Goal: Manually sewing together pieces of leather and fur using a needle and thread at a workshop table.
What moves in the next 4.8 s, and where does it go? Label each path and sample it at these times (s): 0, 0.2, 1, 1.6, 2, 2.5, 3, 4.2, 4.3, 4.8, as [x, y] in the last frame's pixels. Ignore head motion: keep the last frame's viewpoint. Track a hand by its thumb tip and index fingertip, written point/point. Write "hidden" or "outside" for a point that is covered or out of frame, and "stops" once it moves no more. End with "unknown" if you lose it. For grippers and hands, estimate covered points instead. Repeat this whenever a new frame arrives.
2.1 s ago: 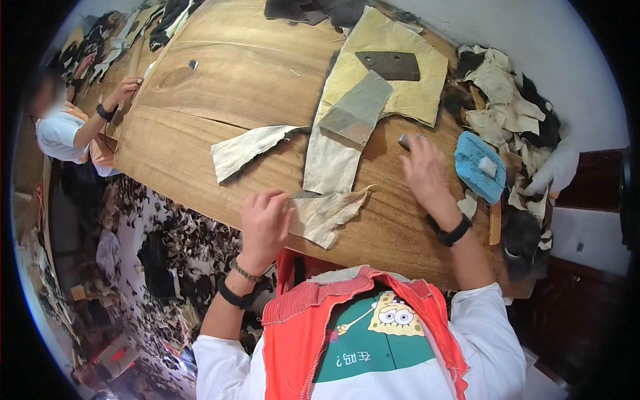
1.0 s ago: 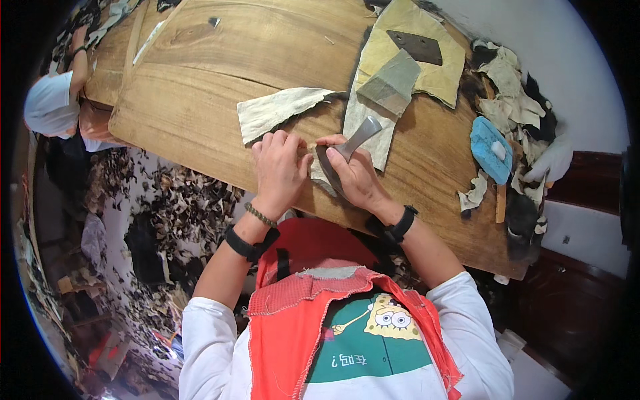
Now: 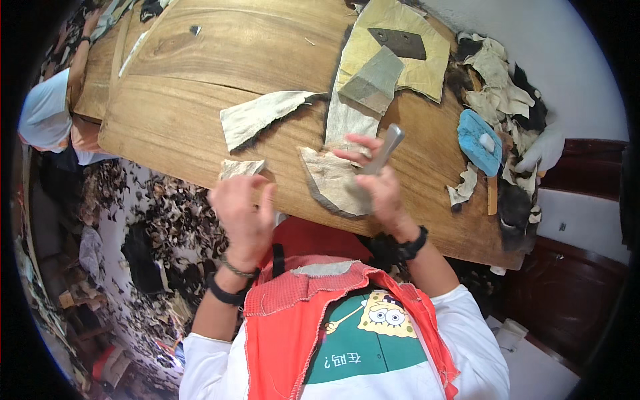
axe-shaped metal knife: [375, 167] [412, 159] [421, 199] [421, 199] [421, 199] [421, 199] [421, 199] [421, 199] [417, 183] [453, 204]
small rounded fur piece: [335, 182] [341, 179] [326, 181] [298, 188] [320, 188] [327, 182] [333, 184] [334, 185] [335, 186] [383, 202]
left hand: [274, 187]/[263, 183] [324, 186]/[313, 186] [320, 221]/[330, 192] [312, 227]/[326, 213] [328, 230]/[342, 191] [343, 224]/[345, 183] [349, 223]/[350, 183] [301, 179]/[307, 163] [310, 177]/[309, 168] [367, 202]/[363, 199]
right hand: [360, 171]/[353, 155] [405, 160]/[410, 152] [352, 180]/[358, 171] [315, 173]/[320, 170] [358, 178]/[366, 181] [368, 173]/[371, 179] [406, 104]/[408, 107] [412, 155]/[411, 132] [420, 185]/[427, 161] [444, 184]/[438, 179]

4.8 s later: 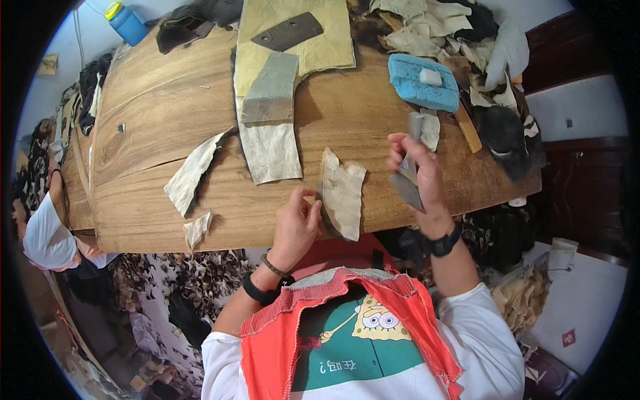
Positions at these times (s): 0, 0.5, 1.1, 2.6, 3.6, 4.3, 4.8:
axe-shaped metal knife: [409, 168] [352, 172] [349, 165] [347, 147] [361, 160] stops
small rounded fur piece: [342, 195] [331, 200] [334, 201] [281, 213] [286, 201] stops
yellow pattern template: [290, 48] [290, 48] [290, 48] [290, 48] [290, 48] [279, 70] [282, 71]
left hand: [322, 204]/[319, 202] [321, 172]/[318, 171] [326, 172]/[318, 170] [236, 218]/[241, 203] [311, 226]/[293, 188] [251, 209]/[238, 180] [244, 185]/[247, 165]
right hand: [389, 152]/[383, 148] [341, 171]/[335, 164] [334, 164]/[332, 155] [341, 153]/[348, 143] [302, 169]/[315, 165] [291, 156]/[290, 152] [295, 158]/[290, 155]

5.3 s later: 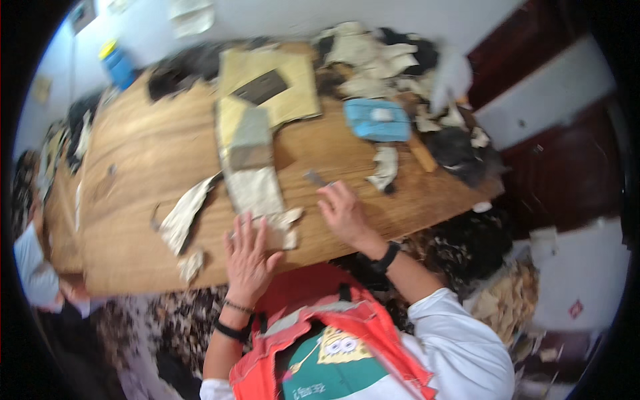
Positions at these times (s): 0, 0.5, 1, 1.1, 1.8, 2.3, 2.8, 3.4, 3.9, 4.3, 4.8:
small rounded fur piece: [279, 228] [279, 228] [279, 228] [279, 228] [279, 228] [278, 231] [276, 234] [308, 137] [329, 102] stops
long triangular fur piece: [184, 217] [184, 217] [184, 217] [184, 217] [184, 217] [184, 217] [184, 217] [184, 217] [182, 218] [134, 224] [134, 222]
large dark fur piece with cream backing: hidden hidden [459, 118] [459, 118] [459, 118] [487, 116] [420, 142] [441, 147] [440, 130] [324, 193] [318, 241]
left hand: [279, 253]/[263, 218] [276, 253]/[261, 220] [269, 257]/[252, 227] [267, 258]/[250, 229] [267, 261]/[245, 234] [269, 259]/[246, 232] [265, 260]/[245, 236] [293, 191]/[277, 169] [235, 225]/[217, 202] [166, 222]/[154, 209] [285, 261]/[285, 235]
right hand: [325, 201]/[326, 193] [414, 143]/[418, 144] [411, 120]/[414, 112] [402, 119]/[407, 109] [421, 105]/[424, 104] [498, 114]/[489, 112] [435, 161]/[444, 132] [449, 145]/[445, 136] [463, 123]/[459, 116] [362, 199]/[350, 197] [315, 218]/[315, 202]

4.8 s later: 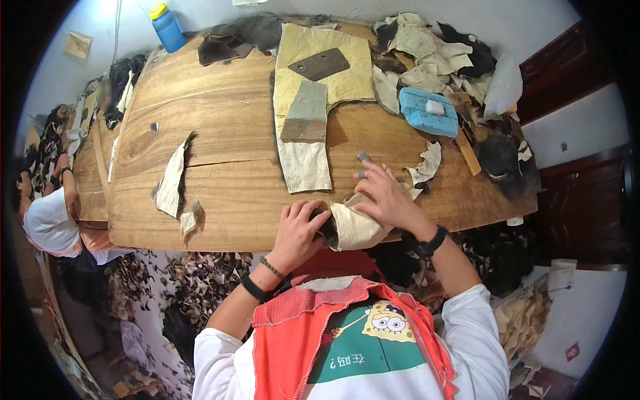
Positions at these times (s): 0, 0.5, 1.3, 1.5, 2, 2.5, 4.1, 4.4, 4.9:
axe-shaped metal knife: [364, 160] hidden hidden hidden hidden hidden [368, 163] [370, 167] [426, 125]
large dark fur piece with cream backing: [358, 224] [333, 189] [345, 192] [345, 192] [330, 196] [334, 193] [352, 200] [352, 202] [380, 190]
left hand: [322, 238]/[328, 213] [258, 215]/[267, 201] [308, 196]/[306, 160] [307, 184]/[306, 146] [280, 235]/[276, 198] [243, 216]/[231, 210] [315, 233]/[319, 195] [313, 234]/[321, 205] [355, 230]/[347, 219]
right hand: [360, 201]/[363, 185] [392, 209]/[387, 209] [311, 48]/[315, 36] [311, 36]/[316, 32] [367, 184]/[358, 169] [371, 209]/[363, 200] [371, 187]/[373, 163] [383, 175]/[381, 154] [429, 133]/[428, 125]

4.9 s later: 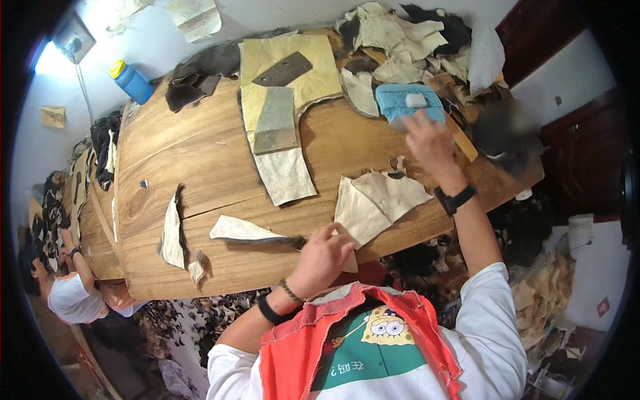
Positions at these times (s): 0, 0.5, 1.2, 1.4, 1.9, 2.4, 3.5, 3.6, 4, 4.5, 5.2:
axe-shaped metal knife: [408, 124] [376, 184] [361, 169] [367, 193] [368, 230] [381, 235] [396, 139] [394, 136] [403, 146] stops
large dark fur piece with cream backing: [372, 205] [360, 223] [378, 208] [379, 208] [372, 211] [378, 223] [378, 223] [378, 223] [372, 222] [315, 242] [327, 235]
long curved fur strip: hidden hidden hidden hidden hidden [288, 229] [219, 229] stops
left hand: [354, 249]/[346, 239] [342, 177]/[341, 175] [338, 173]/[337, 171] [337, 174]/[336, 170] [326, 185]/[328, 185] [341, 270]/[346, 261] [308, 245]/[301, 240] [329, 242]/[321, 231] [337, 244]/[323, 242] [313, 239]/[286, 214] [336, 225]/[294, 202]
right hand: [414, 131]/[411, 123] [369, 177]/[361, 175] [349, 172]/[348, 170] [352, 197]/[352, 193] [352, 236]/[352, 229] [373, 230]/[365, 226] [396, 147]/[400, 135] [395, 144]/[400, 134] [374, 203]/[379, 186] [317, 179]/[336, 181] [311, 183]/[324, 180]

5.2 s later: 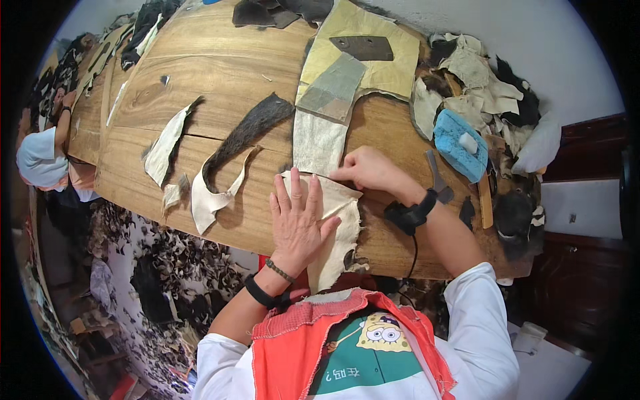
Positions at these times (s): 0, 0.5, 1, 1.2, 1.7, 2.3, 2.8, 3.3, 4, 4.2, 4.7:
yellow pattern template: [358, 63] [356, 63] [341, 80] [341, 79] [356, 63] stops
needle and thread: hidden hidden hidden hidden hidden [462, 138] [344, 170] [330, 176] [333, 161] [332, 160] [322, 166]
right hand: [336, 166]/[349, 170] [340, 102]/[338, 98] [336, 151]/[335, 154] [335, 153]/[333, 155] [403, 109]/[398, 113] [471, 142]/[471, 142] [354, 168]/[361, 159] [333, 183]/[337, 180] [339, 161]/[337, 160] [338, 164]/[338, 159] [329, 182]/[328, 163]

